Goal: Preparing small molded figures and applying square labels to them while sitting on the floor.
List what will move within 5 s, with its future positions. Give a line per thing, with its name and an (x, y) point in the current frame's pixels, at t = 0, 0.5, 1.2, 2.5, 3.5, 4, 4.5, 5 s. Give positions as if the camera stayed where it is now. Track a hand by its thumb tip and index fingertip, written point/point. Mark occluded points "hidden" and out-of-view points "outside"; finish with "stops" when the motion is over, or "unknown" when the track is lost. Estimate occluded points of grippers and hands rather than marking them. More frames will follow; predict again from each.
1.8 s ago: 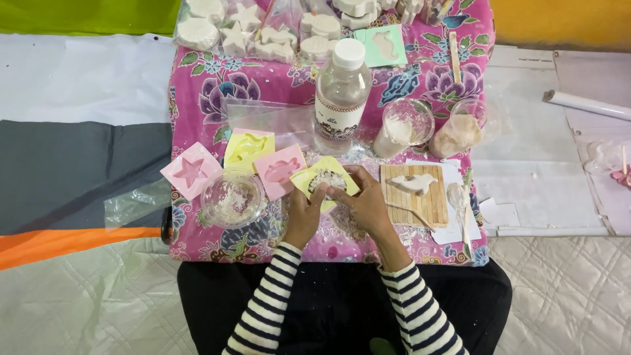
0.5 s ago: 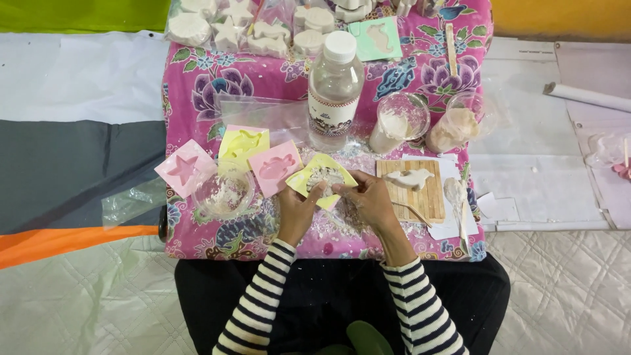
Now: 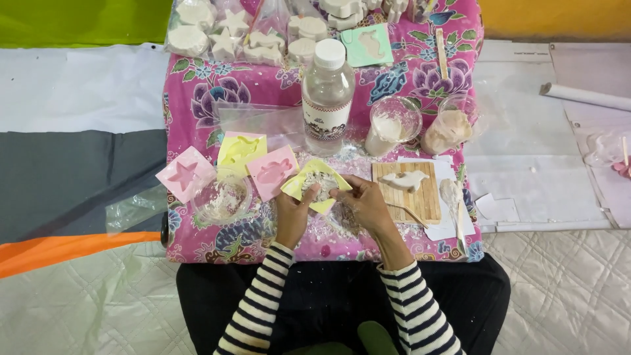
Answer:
yellow silicone mold filled with plaster: (317, 185) (319, 187) (318, 192) (330, 188) (326, 193) (323, 187) (305, 175) (309, 176)
left hand: (319, 188)/(307, 176) (324, 185)/(311, 175) (316, 182)/(310, 177) (330, 193)/(314, 175) (313, 182)/(314, 192) (307, 182)/(309, 193) (290, 179)/(295, 181) (291, 180)/(294, 176)
right hand: (330, 198)/(333, 184) (331, 185)/(333, 175) (324, 195)/(326, 186) (337, 192)/(339, 186) (332, 204)/(336, 195) (351, 178)/(348, 179) (355, 170)/(353, 172) (331, 189)/(330, 200)

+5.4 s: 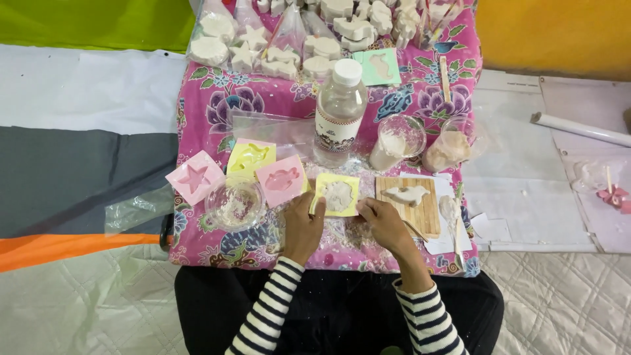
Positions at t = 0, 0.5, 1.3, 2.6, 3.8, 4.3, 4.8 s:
yellow silicone mold filled with plaster: (337, 195) (338, 202) (339, 209) (339, 209) (339, 209) (339, 209) (339, 215)
clear plastic cup with plaster residue: (236, 205) (236, 205) (236, 205) (347, 197) (359, 181) (380, 159) (376, 165)
left hand: (323, 199)/(319, 200) (327, 215)/(323, 215) (323, 214)/(316, 223) (348, 177)/(339, 169) (357, 191)/(351, 157) (327, 189)/(317, 183) (326, 218)/(319, 205)
right hand: (358, 211)/(353, 219) (339, 210)/(339, 213) (329, 214)/(333, 205) (338, 210)/(352, 173) (339, 204)/(360, 165) (346, 173)/(384, 150) (364, 214)/(365, 212)

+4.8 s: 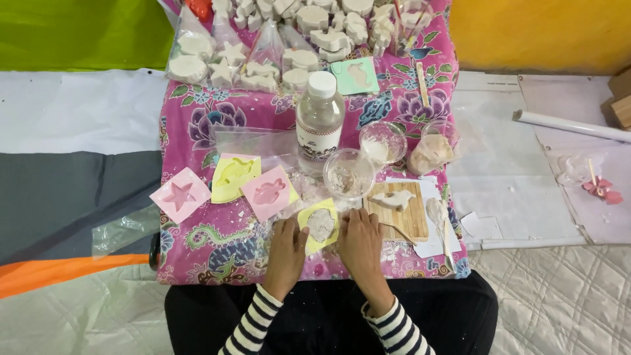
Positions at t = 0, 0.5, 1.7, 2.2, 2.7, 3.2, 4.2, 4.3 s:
yellow silicone mold filled with plaster: (319, 226) (304, 228) (269, 228) (275, 229) (303, 218) stops
left hand: (307, 230)/(300, 217) (304, 228)/(288, 221) (285, 232)/(269, 219) (294, 236)/(268, 213) (296, 230)/(296, 217) (305, 232)/(296, 214) (305, 238)/(299, 219) (304, 239)/(299, 221)
right hand: (344, 223)/(346, 221) (323, 226)/(325, 229) (314, 191)/(315, 191) (307, 206)/(308, 202) (306, 233)/(306, 224) (304, 227)/(321, 207) stops

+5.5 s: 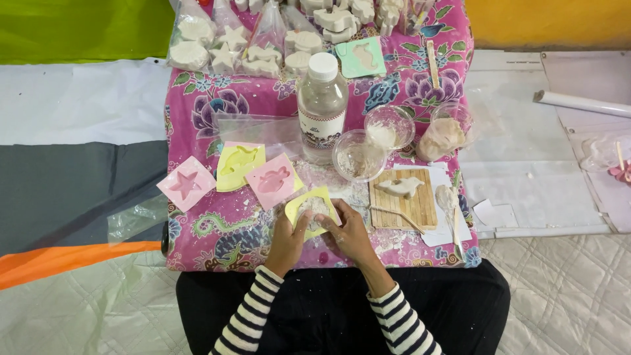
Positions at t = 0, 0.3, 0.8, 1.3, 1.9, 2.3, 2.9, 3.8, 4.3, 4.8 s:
yellow silicone mold filled with plaster: (313, 213) (311, 213) (317, 213) (316, 214) (317, 204) (317, 201) (317, 203) (317, 207) (317, 206) (322, 202)
left hand: (308, 213)/(305, 201) (309, 213)/(305, 202) (320, 226)/(315, 209) (320, 224)/(313, 204) (303, 202)/(306, 191) (310, 195)/(308, 189) (297, 194)/(307, 200) (306, 199)/(306, 203) (305, 190)/(309, 201) (320, 201)/(311, 189)
right hand: (318, 219)/(320, 209) (317, 221)/(318, 214) (319, 209)/(321, 222) (319, 213)/(320, 221) (327, 193)/(318, 206) (329, 191)/(320, 205) (311, 202)/(317, 206) (318, 194)/(319, 210) stops

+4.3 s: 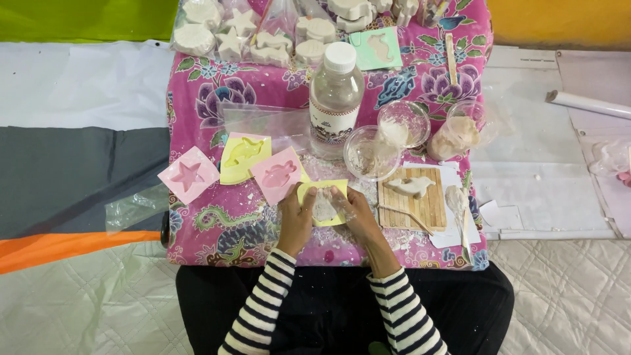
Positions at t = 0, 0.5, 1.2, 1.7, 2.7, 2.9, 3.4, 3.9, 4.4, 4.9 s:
yellow silicone mold filled with plaster: (323, 202) (328, 198) (330, 201) (331, 201) (336, 195) (337, 193) (335, 192) (338, 194) (330, 190) (328, 192)
left hand: (311, 185)/(314, 196) (327, 197)/(317, 183) (320, 196)/(318, 194) (323, 196)/(318, 195) (333, 200)/(323, 184) (330, 204)/(323, 185) (325, 204)/(318, 185) (325, 199)/(322, 187) (322, 191)/(321, 183) (330, 198)/(315, 186)
right hand: (331, 188)/(331, 204) (330, 188)/(334, 199) (332, 189)/(333, 196) (326, 193)/(330, 199) (342, 192)/(342, 185) (337, 199)/(341, 187) (334, 205)/(340, 189) (325, 212)/(340, 181) (335, 208)/(342, 188) (351, 188)/(341, 189)

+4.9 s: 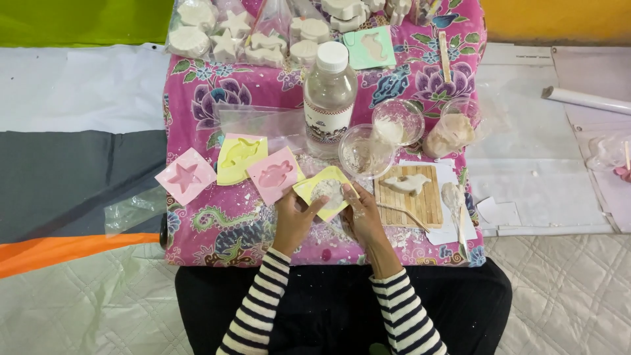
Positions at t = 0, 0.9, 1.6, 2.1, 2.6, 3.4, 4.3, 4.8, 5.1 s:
left hand: (327, 198)/(313, 187) (320, 194)/(312, 188) (320, 194)/(319, 189) (315, 194)/(315, 191) (312, 188)/(312, 192) (302, 187)/(313, 187) (322, 195)/(322, 188) stops
right hand: (348, 189)/(338, 189) (322, 204)/(328, 196) (325, 189)/(328, 195) (324, 188)/(325, 197) (328, 200)/(325, 192) (349, 183)/(335, 185) (334, 197)/(331, 203) (334, 192)/(327, 202) (333, 206)/(332, 196)

